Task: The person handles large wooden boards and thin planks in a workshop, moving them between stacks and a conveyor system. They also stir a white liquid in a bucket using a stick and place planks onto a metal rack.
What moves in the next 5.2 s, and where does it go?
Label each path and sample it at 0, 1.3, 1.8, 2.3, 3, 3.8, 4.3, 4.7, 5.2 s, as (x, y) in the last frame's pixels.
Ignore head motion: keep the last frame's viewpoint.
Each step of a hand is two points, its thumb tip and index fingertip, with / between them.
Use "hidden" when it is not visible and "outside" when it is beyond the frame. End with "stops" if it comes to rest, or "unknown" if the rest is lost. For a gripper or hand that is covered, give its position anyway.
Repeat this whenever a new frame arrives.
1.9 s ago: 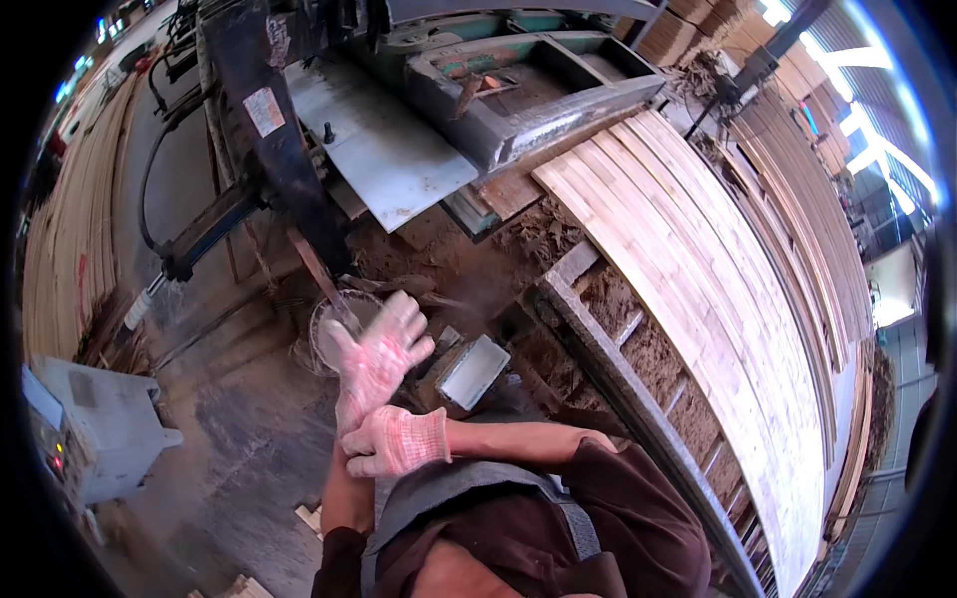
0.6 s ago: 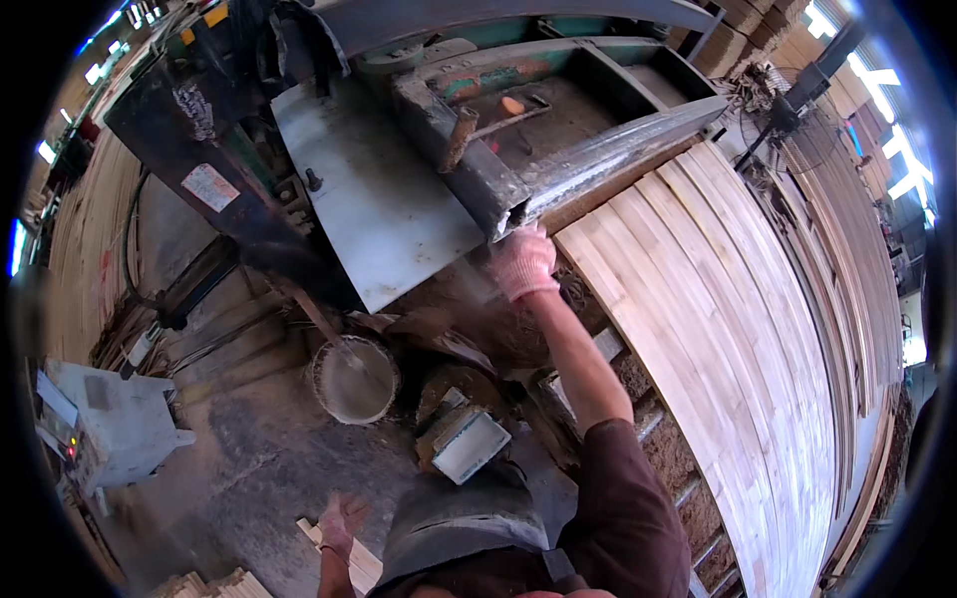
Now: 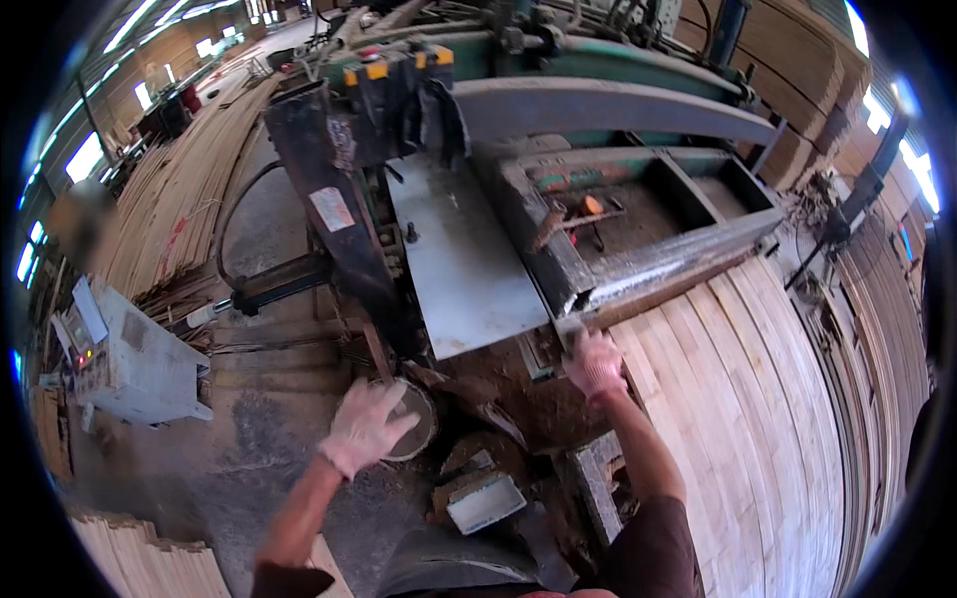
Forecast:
left hand: (412, 428)/(409, 397) (344, 516)/(338, 513) (261, 557)/(289, 565) (197, 487)/(205, 491) (168, 289)/(169, 292) (206, 157)/(210, 161) (216, 142)/(218, 146) (230, 106)/(232, 106) (244, 96)/(242, 98)
right hand: (567, 358)/(586, 337) (666, 431)/(675, 435) (384, 499)/(386, 494) (163, 312)/(166, 310) (183, 215)/(190, 215) (180, 104)/(179, 105) (217, 84)/(215, 86) (265, 69)/(268, 69) (266, 59)/(269, 60)

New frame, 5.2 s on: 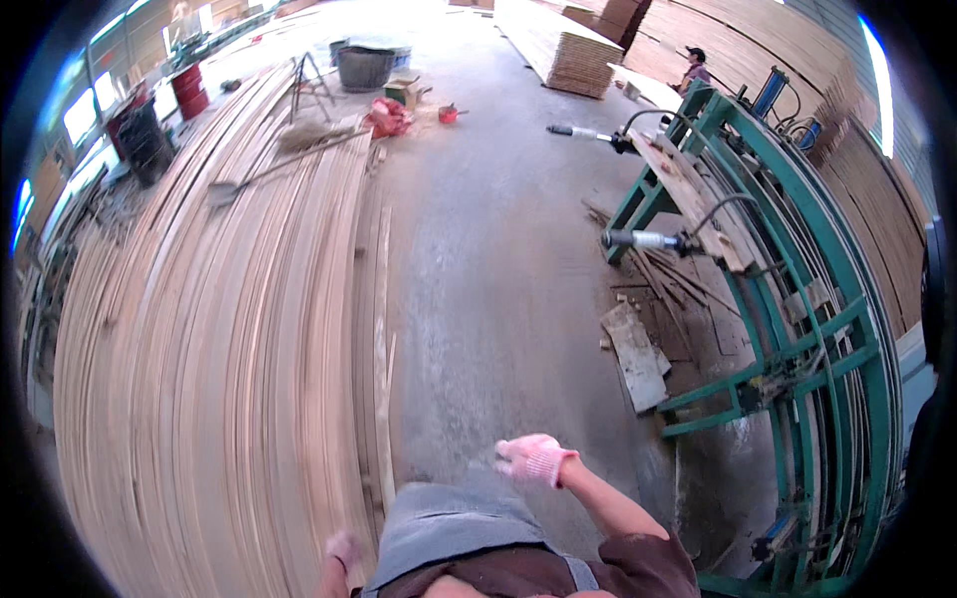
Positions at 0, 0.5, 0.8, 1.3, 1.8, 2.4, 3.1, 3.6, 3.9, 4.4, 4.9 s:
large laminated wooden panel: (649, 88) (649, 88) (649, 88) (649, 88) (649, 88) (637, 62) (621, 52) (609, 40) (613, 46) (611, 42) (625, 51)
left hand: (356, 534)/(350, 537) (361, 304)/(357, 312) (392, 197)/(385, 202) (453, 103)/(448, 104) (528, 91)/(526, 94) (632, 80)/(631, 88) (620, 65)/(621, 70) (600, 49)/(601, 54) (601, 56)/(601, 62) (602, 53)/(602, 58) (594, 36)/(597, 43)
right hand: (498, 462)/(511, 455) (487, 161)/(493, 167) (506, 118)/(510, 124) (557, 104)/(558, 111) (597, 117)/(595, 121) (665, 115)/(665, 121) (651, 109)/(660, 112) (641, 81)/(644, 90) (644, 93)/(645, 100) (642, 93)/(643, 102) (615, 66)/(616, 70)

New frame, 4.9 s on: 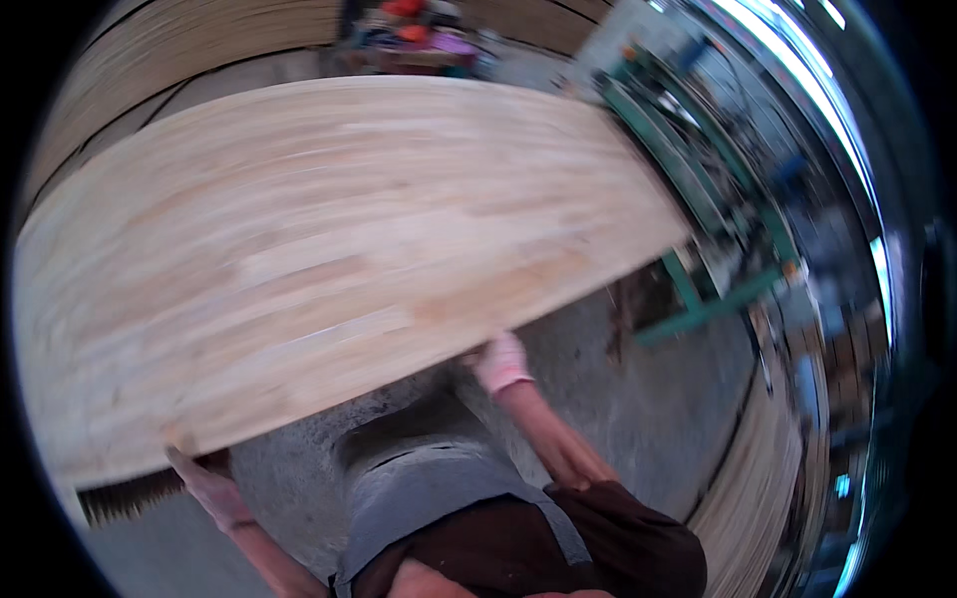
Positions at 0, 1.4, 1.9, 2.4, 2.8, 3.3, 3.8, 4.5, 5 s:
large laminated wooden panel: (299, 247) (359, 210) (372, 205) (368, 209) (374, 221) (199, 315) (249, 315) (341, 262) (408, 257)
left hand: (185, 445)/(202, 414) (290, 387)/(306, 384) (292, 408)/(299, 400) (259, 396)/(272, 387) (308, 401)/(317, 385) (386, 417)/(403, 413) (351, 444)/(370, 426) (513, 414)/(520, 409) (478, 430)/(477, 421)
right hand: (484, 324)/(470, 320) (459, 349)/(458, 341) (575, 282)/(559, 285) (578, 299)/(559, 294) (578, 302)/(564, 305) (595, 345)/(577, 327) (668, 350)/(655, 340) (656, 351)/(636, 351) (654, 364)/(645, 385)

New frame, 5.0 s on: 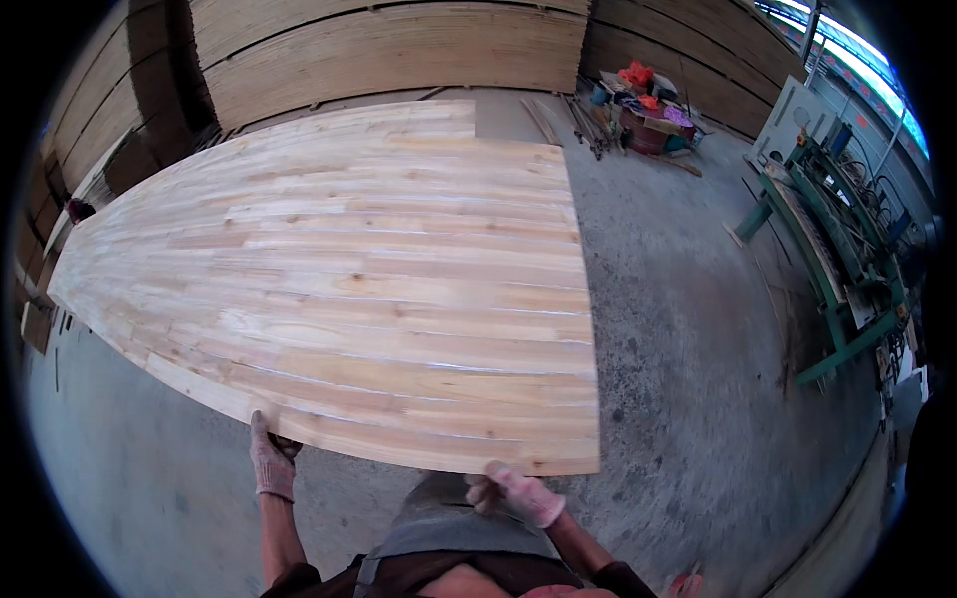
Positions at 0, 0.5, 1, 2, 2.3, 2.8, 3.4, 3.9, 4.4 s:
large laminated wooden panel: (307, 277) (351, 268) (360, 252) (323, 224) (347, 222) (373, 226) (400, 231) (309, 223) (277, 247)
left hand: (258, 410)/(280, 412) (322, 413)/(339, 412) (322, 390)/(331, 384) (358, 343)/(374, 354) (358, 332)/(367, 335) (346, 363)/(357, 365) (332, 334)/(341, 332) (320, 342)/(345, 347) (379, 327)/(397, 343)
right hand: (490, 462)/(474, 483) (549, 413)/(534, 433) (548, 401)/(529, 417) (568, 353)/(544, 370) (563, 334)/(543, 352) (556, 369)/(538, 385) (541, 347)/(522, 365) (526, 328)/(505, 342) (581, 351)/(572, 361)

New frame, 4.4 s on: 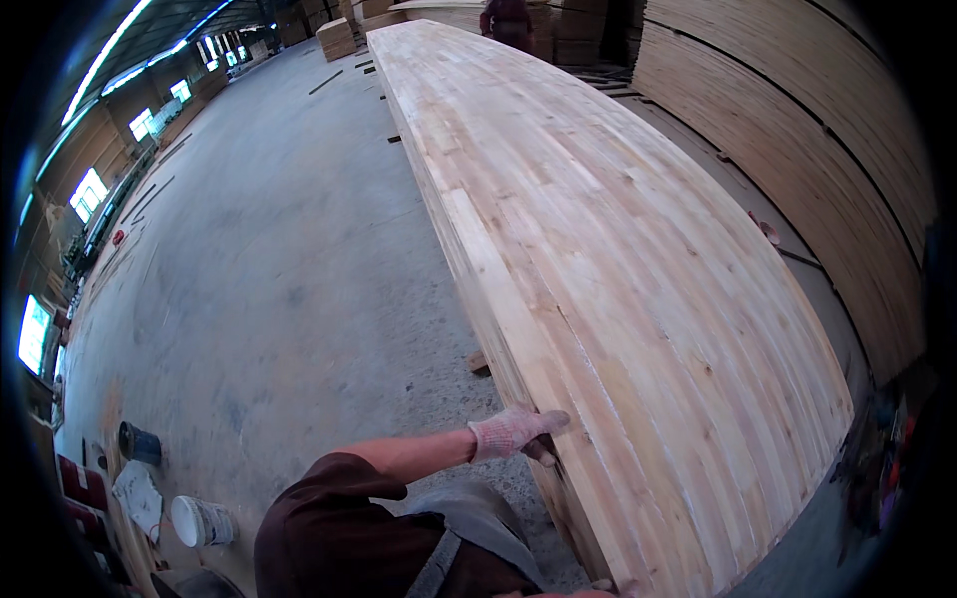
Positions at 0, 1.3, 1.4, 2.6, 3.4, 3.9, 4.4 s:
large laminated wooden panel: (576, 239) (631, 319) (645, 327) (685, 353) (685, 353) (685, 353) hidden
left hand: (566, 417)/(561, 433) (529, 377)/(530, 396) (536, 385)/(536, 407) (378, 493)/(370, 494) outside outside outside
right hand: (623, 583)/(613, 575) (621, 536)/(608, 527) (624, 539)/(611, 532) outside outside outside unknown

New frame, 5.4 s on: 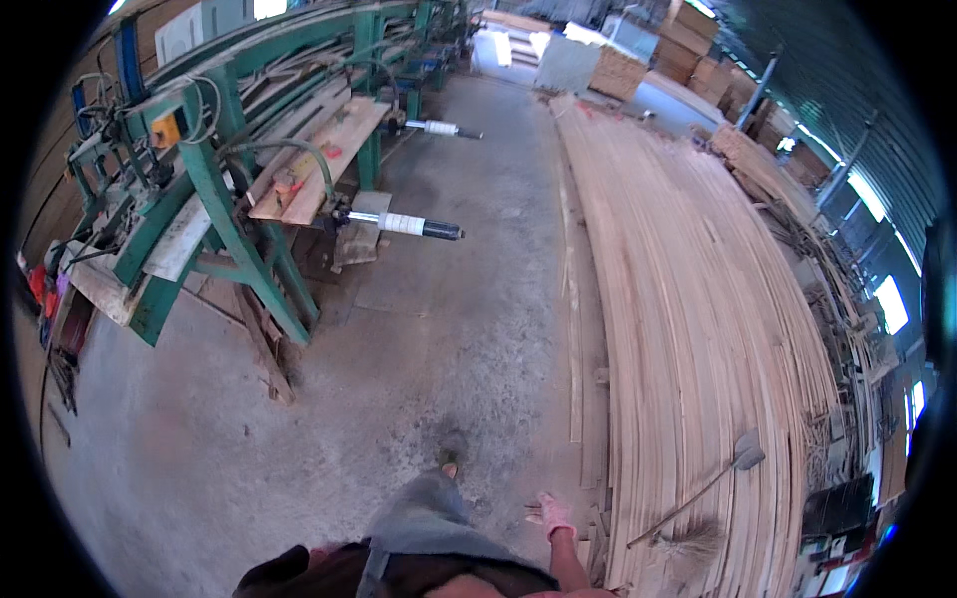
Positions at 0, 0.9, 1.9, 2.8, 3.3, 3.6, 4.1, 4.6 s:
left hand: (359, 533)/(355, 535) (468, 337)/(476, 353) (488, 152)/(489, 164) (491, 93)/(490, 100) (492, 62)/(491, 65) (496, 60)/(497, 63) (494, 63)/(494, 67) (504, 52)/(503, 54)
right hand: (538, 495)/(537, 494) (590, 253)/(587, 257) (567, 153)/(566, 158) (550, 96)/(549, 100) (537, 98)/(538, 101) (540, 80)/(540, 82) (534, 77)/(534, 80) (537, 67)/(537, 69)

